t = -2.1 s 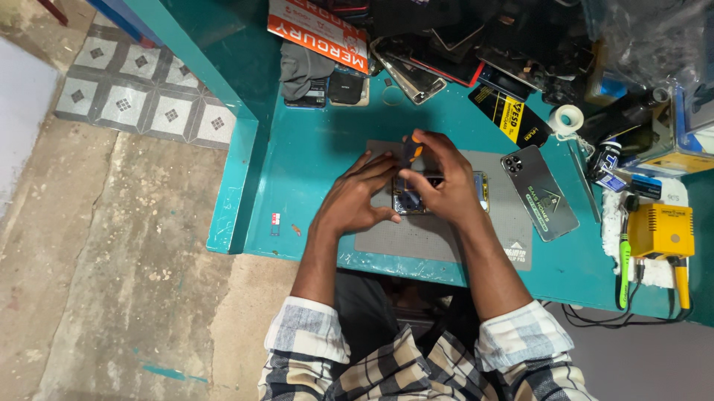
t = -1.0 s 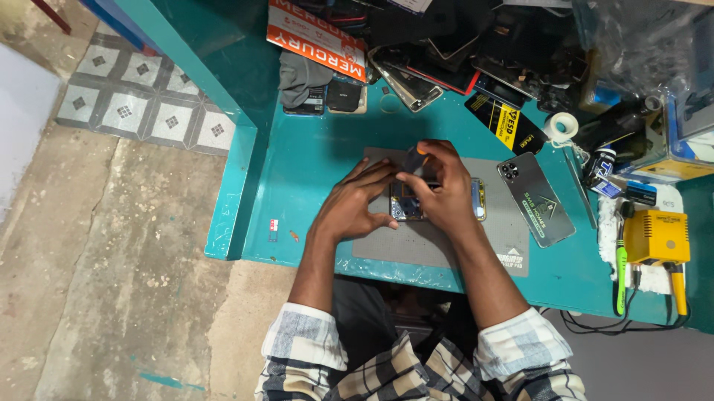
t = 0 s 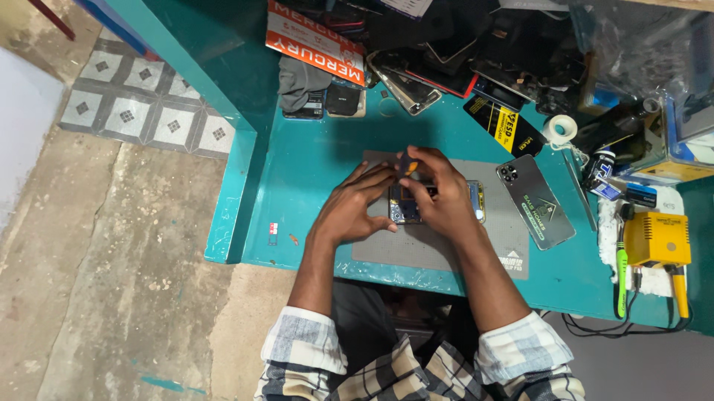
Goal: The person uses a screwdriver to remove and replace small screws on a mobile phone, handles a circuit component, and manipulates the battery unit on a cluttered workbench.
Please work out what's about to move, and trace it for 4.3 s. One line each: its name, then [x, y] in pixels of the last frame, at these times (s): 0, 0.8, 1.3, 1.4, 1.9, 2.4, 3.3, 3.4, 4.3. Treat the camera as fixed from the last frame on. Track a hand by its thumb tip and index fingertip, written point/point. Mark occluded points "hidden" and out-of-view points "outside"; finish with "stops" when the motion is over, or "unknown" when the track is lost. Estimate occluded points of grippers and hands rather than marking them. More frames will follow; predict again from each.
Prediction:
dark blue and orange screwdriver: [406, 166] [459, 151] [445, 162] [444, 165] [441, 172] [464, 165] [524, 206] [521, 206] [517, 205]
opened phone with exposed battery: [436, 203] [437, 202] [436, 202] [436, 203] [436, 202] [436, 204] [433, 205] [434, 205] [421, 201]
left hand: [393, 234]/[397, 178] [395, 236]/[397, 177] [395, 238]/[396, 178] [395, 237]/[396, 177] [394, 237]/[396, 177] [395, 237]/[397, 176] [391, 228]/[395, 173] [391, 227]/[395, 172] [384, 226]/[382, 169]
right hand: [401, 182]/[410, 148] [443, 162]/[474, 127] [431, 177]/[452, 141] [430, 179]/[451, 145] [428, 186]/[449, 150] [444, 179]/[475, 141] [501, 215]/[550, 191] [497, 216]/[543, 192] [493, 216]/[537, 190]

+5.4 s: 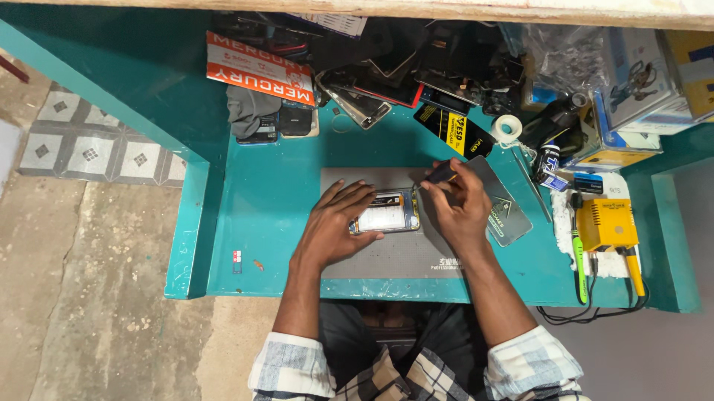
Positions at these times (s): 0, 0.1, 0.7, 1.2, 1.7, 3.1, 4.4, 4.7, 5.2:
dark blue and orange screwdriver: [441, 174] [440, 174] [440, 173] [439, 174] [439, 173] [434, 162] stops
right hand: [428, 185]/[454, 160] [428, 185]/[451, 159] [427, 185]/[451, 159] [426, 185]/[449, 158] [427, 184]/[449, 158] [419, 178]/[442, 145] stops

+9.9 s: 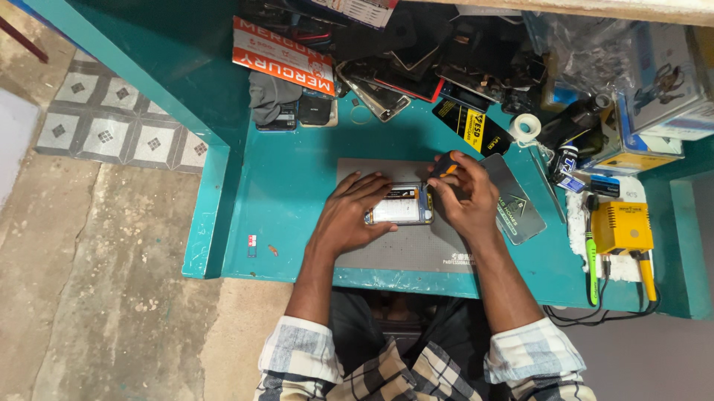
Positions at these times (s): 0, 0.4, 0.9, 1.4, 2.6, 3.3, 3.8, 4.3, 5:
right hand: [433, 181]/[453, 153] [440, 182]/[453, 153] [428, 184]/[448, 158] [431, 182]/[448, 152] [428, 184]/[460, 156] [422, 186]/[444, 158] [422, 184]/[449, 159] [433, 185]/[445, 154] [421, 192]/[451, 160]

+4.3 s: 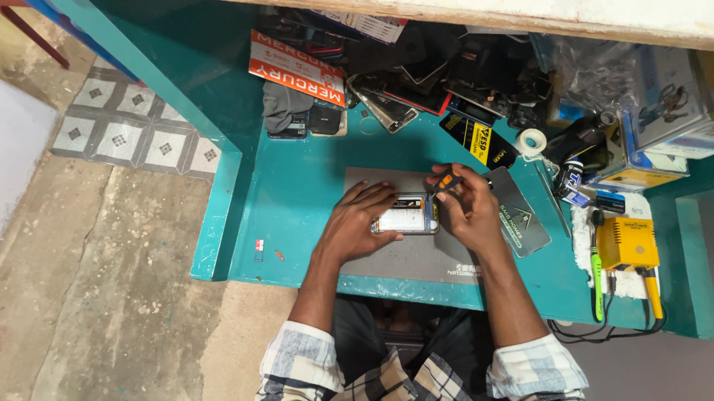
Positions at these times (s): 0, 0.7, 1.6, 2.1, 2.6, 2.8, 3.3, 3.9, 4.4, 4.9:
dark blue and orange screwdriver: [447, 182] [446, 181] [446, 183] [449, 180] [451, 176] [449, 177] [447, 177] [451, 175] [449, 174] [471, 174]
right hand: [439, 195]/[452, 166] [427, 202]/[458, 171] [429, 201]/[460, 173] [434, 193]/[463, 168] [440, 192]/[463, 161] [440, 193]/[456, 161] [432, 195]/[456, 161] [439, 192]/[458, 159] [431, 200]/[461, 158] [453, 195]/[484, 154]

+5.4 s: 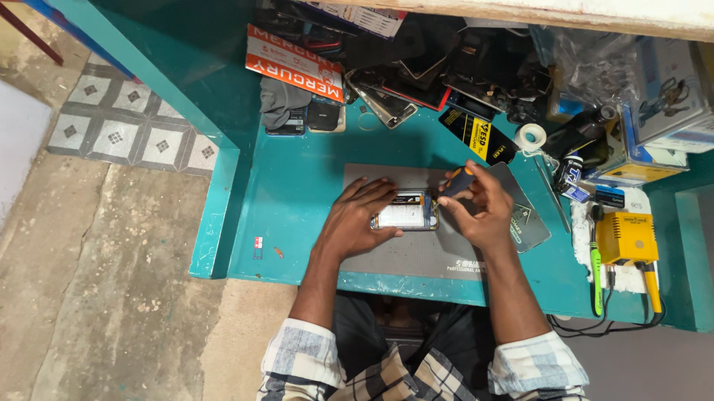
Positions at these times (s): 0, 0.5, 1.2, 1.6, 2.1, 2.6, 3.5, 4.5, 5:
dark blue and orange screwdriver: [459, 183] [451, 186] [451, 187] [446, 192] [440, 194] [437, 194] [442, 198] stops
right hand: [442, 200]/[465, 162] [438, 201]/[459, 167] [436, 203]/[457, 168] [436, 209]/[449, 176] [429, 215]/[446, 180] [434, 211]/[442, 176] [430, 219]/[456, 184] [439, 210]/[451, 179] [434, 218]/[453, 183]

